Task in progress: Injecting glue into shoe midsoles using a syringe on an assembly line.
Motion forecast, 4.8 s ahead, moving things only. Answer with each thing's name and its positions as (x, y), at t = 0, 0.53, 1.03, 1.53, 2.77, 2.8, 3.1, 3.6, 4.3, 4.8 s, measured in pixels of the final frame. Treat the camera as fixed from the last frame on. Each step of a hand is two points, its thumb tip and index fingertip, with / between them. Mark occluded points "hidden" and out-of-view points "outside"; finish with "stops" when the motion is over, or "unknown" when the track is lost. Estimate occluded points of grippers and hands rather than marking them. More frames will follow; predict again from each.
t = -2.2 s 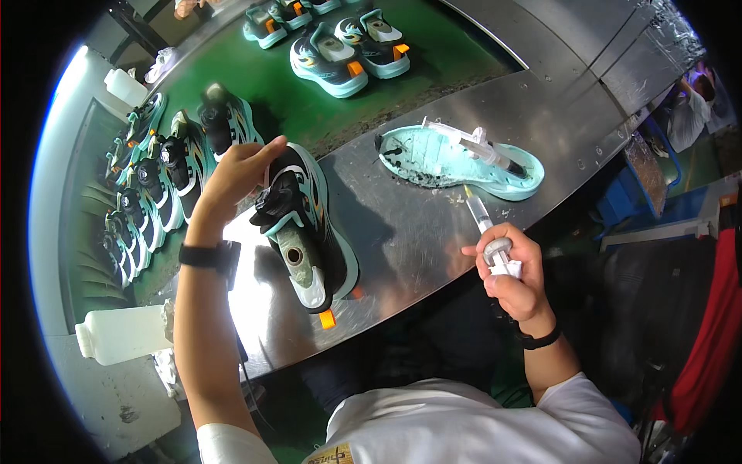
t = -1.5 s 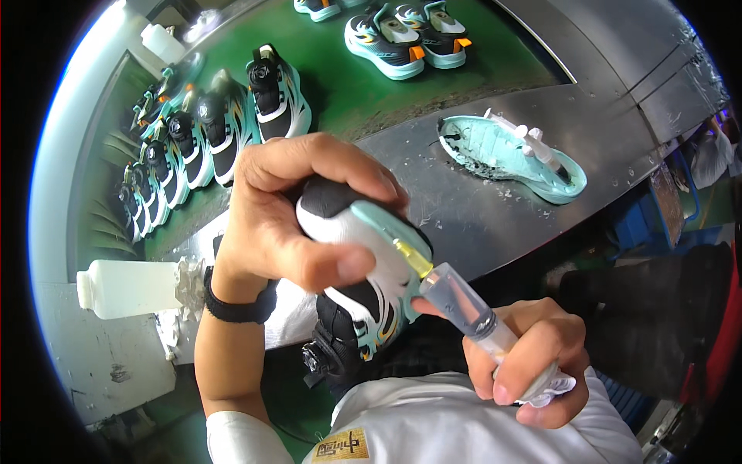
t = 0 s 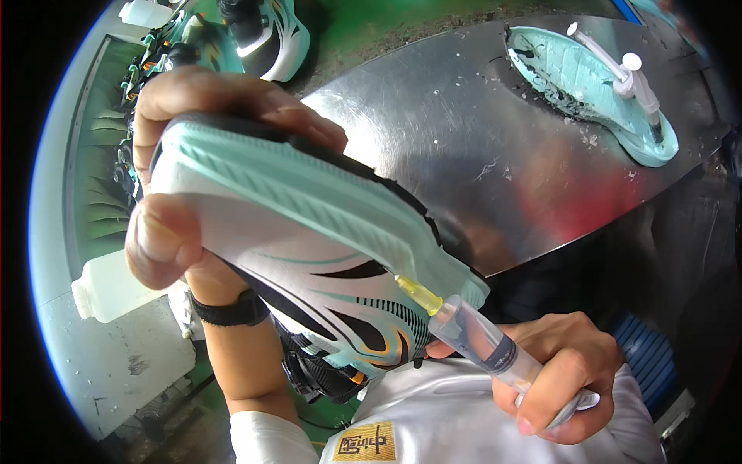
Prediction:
glue syringe with yellow needle: (487, 346) (495, 341) (514, 321) (492, 301) (493, 330) (492, 334) (502, 365) (529, 385) (572, 388) (586, 366)
black and mint sneaker: (325, 249) (321, 246) (321, 283) (301, 297) (383, 267) (382, 265) (401, 271) (439, 288) (530, 259) (587, 233)
left hand: (145, 278)/(214, 89) (137, 129)/(196, 59) (184, 220)/(207, 178) (210, 305)/(218, 279) (383, 394)/(387, 339) (381, 393)/(390, 340) (401, 388)/(406, 326) (416, 382)/(440, 323) (532, 327)/(522, 244) (563, 308)/(585, 224)
right hand: (531, 429)/(528, 431) (542, 397)/(534, 394) (567, 366)/(550, 358) (561, 342)/(526, 331) (543, 388)/(529, 373) (543, 391)/(528, 377) (544, 416)/(534, 405) (560, 438)/(555, 430) (594, 442)/(593, 432) (584, 435)/(600, 407)

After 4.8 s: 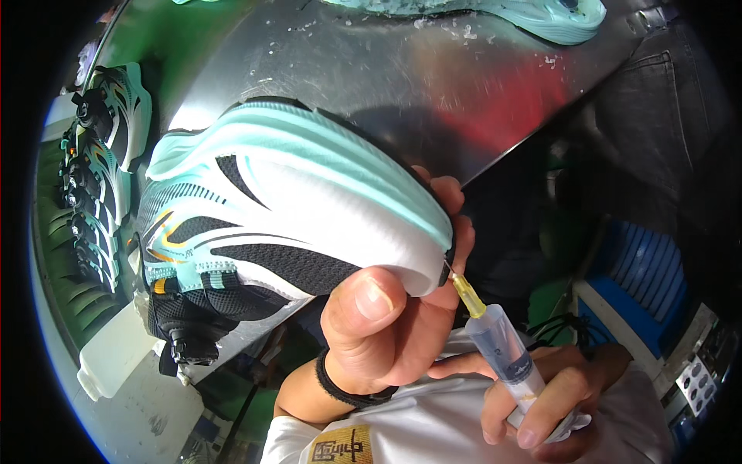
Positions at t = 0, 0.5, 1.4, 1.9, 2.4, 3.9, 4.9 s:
glue syringe with yellow needle: (510, 362) (487, 361) (503, 92) (466, 78) (489, 67) outside (411, 265)
black and mint sneaker: (290, 220) (288, 186) (141, 36) stops
black and mint sneaker: hidden hidden outside outside (232, 83) hidden (163, 161)
left hand: (346, 332)/(396, 173) (315, 223)/(394, 125) (153, 70)/(158, 77) outside (151, 133)/(168, 148) unknown
right hand: (521, 452)/(523, 434) (481, 423)/(476, 421) (479, 221)/(490, 150) (452, 155)/(441, 106) (461, 119)/(461, 79) unknown

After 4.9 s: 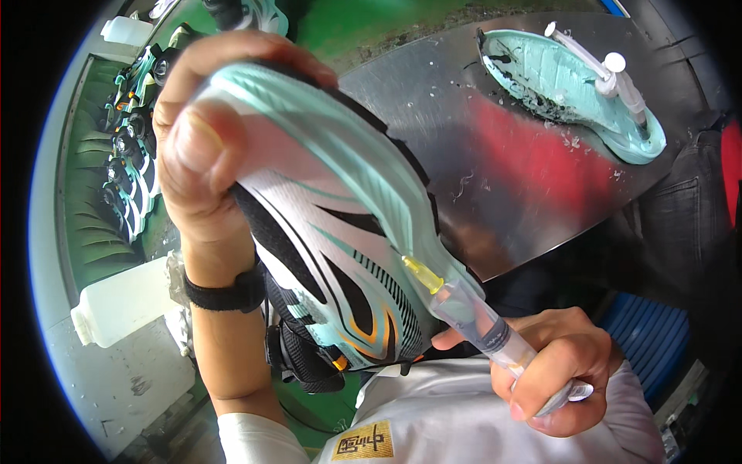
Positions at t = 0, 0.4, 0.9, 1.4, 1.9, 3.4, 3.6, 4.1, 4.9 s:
glue syringe with yellow needle: (489, 334) (506, 348) (510, 343) (482, 329) (483, 339) (535, 403) (551, 407) (574, 383) (548, 384)
black and mint sneaker: (342, 226) (339, 239) (305, 308) (300, 314) (302, 324) (425, 280) (474, 276) (508, 252) (512, 221)
left hand: (174, 142)/(275, 44) (171, 90)/(255, 55) (159, 180)/(167, 167) (213, 340)/(220, 301) (281, 406)/(269, 377) (445, 390)/(454, 319) (498, 372)/(510, 286) (552, 328)/(548, 238) (559, 270)/(579, 213)
right hand: (530, 412)/(525, 410) (543, 400)/(538, 394) (566, 384)/(545, 379) (531, 373)/(523, 361) (538, 379)/(517, 380) (557, 447)/(556, 444) (567, 453)/(566, 447) (586, 442)/(590, 429) (536, 429)/(540, 420)

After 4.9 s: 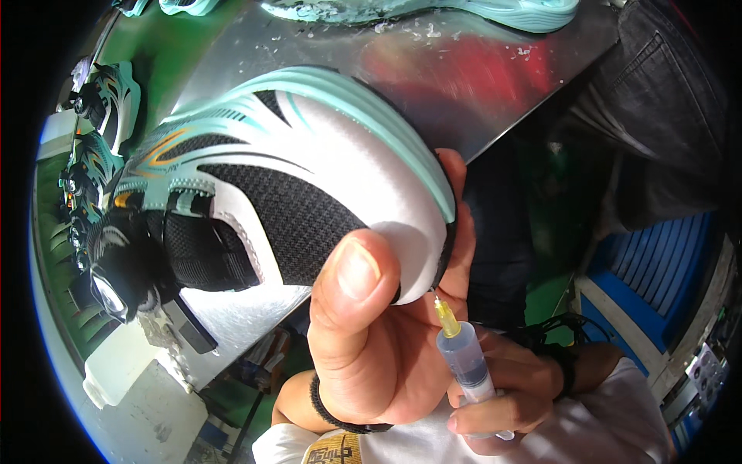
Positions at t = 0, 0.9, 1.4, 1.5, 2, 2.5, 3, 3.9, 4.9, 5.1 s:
glue syringe with yellow needle: (471, 371) (524, 308) (472, 77) (471, 73) (499, 63) (536, 66) outside (459, 428) (401, 317) (438, 318)
black and mint sneaker: (278, 191) (207, 142) (127, 55) stops
black and mint sneaker: hidden outside outside outside (179, 66) (265, 143) (140, 337) (103, 305) (193, 230) (228, 235)
left hand: (278, 249)/(359, 137) (234, 147)/(294, 118) (156, 12)/(173, 22) outside (120, 151)/(142, 149) (150, 64)/(174, 95) unknown
right hand: (462, 431)/(454, 424) (503, 398)/(495, 388) (476, 177)/(468, 136) (477, 176)/(467, 134) (521, 162)/(496, 122) (561, 154)/(536, 110) unknown

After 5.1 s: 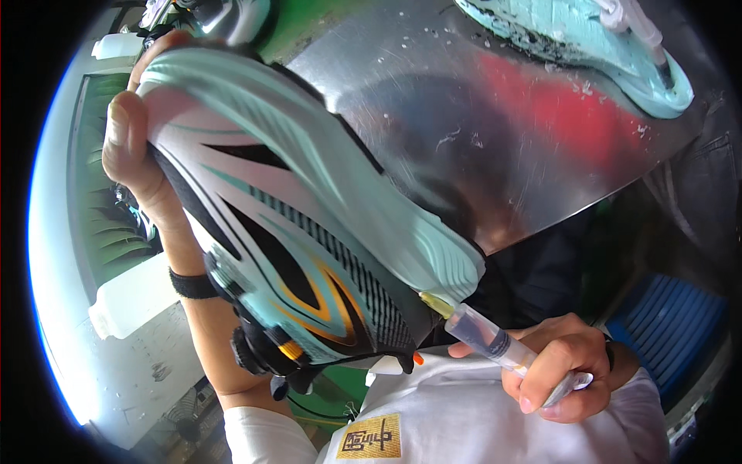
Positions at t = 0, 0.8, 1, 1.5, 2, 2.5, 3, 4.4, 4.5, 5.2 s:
glue syringe with yellow needle: (496, 345) (479, 300) (472, 308) (484, 315) (504, 329) (536, 363) (578, 387) (580, 347) (580, 345) (676, 169)
black and mint sneaker: (313, 220) (303, 279) (300, 282) (316, 286) (347, 235) (397, 245) (501, 239) (599, 157) (600, 157) (407, 230)
left hand: (98, 124)/(174, 40) (214, 280)/(233, 245) (234, 304)/(240, 273) (314, 388)/(313, 343) (385, 381)/(389, 310) (427, 373)/(435, 294) (510, 351)/(528, 240) (633, 227)/(627, 150) (634, 227)/(630, 150) (451, 395)/(493, 313)
right hand: (541, 403)/(533, 403) (544, 350)/(530, 343) (542, 358)/(512, 354) (546, 370)/(523, 367) (551, 395)/(533, 388) (560, 419)/(558, 416) (586, 444)/(587, 439) (569, 403)/(559, 392) (570, 404)/(559, 393) (675, 237)/(672, 193)

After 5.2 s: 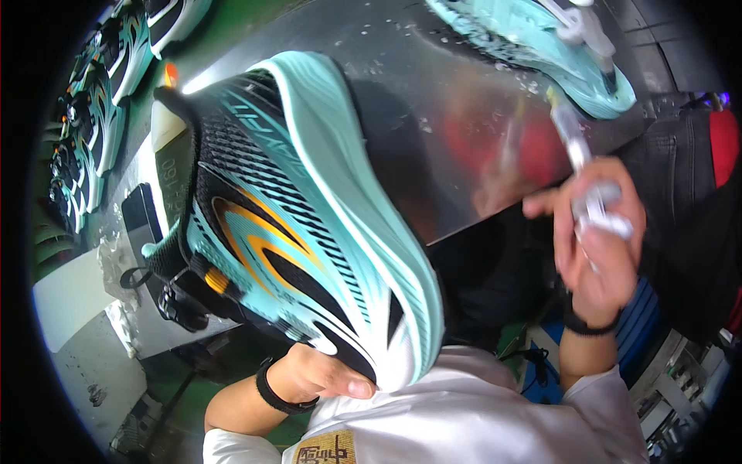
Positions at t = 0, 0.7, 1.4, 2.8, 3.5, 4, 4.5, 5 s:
glue syringe with yellow needle: (580, 157) (505, 374) (550, 148) hidden (540, 143) (622, 203) (642, 313) (583, 247)
black and mint sneaker: (296, 226) (311, 222) (255, 42) hidden outside stops
black and mint sneaker: hidden hidden outside hidden (300, 89) hidden hidden hidden
left hand: (354, 395)/(392, 312) (383, 395)/(415, 336) (238, 103)/(275, 80) outside (260, 1)/(255, 27) outside (474, 384)/outside unknown
right hand: (582, 221)/(576, 180) (520, 461)/(514, 442) (517, 274)/(533, 206) (438, 81)/(452, 71) (516, 169)/(519, 143) (619, 333)/(631, 308) (633, 451)/(645, 457) (625, 393)/(636, 395)

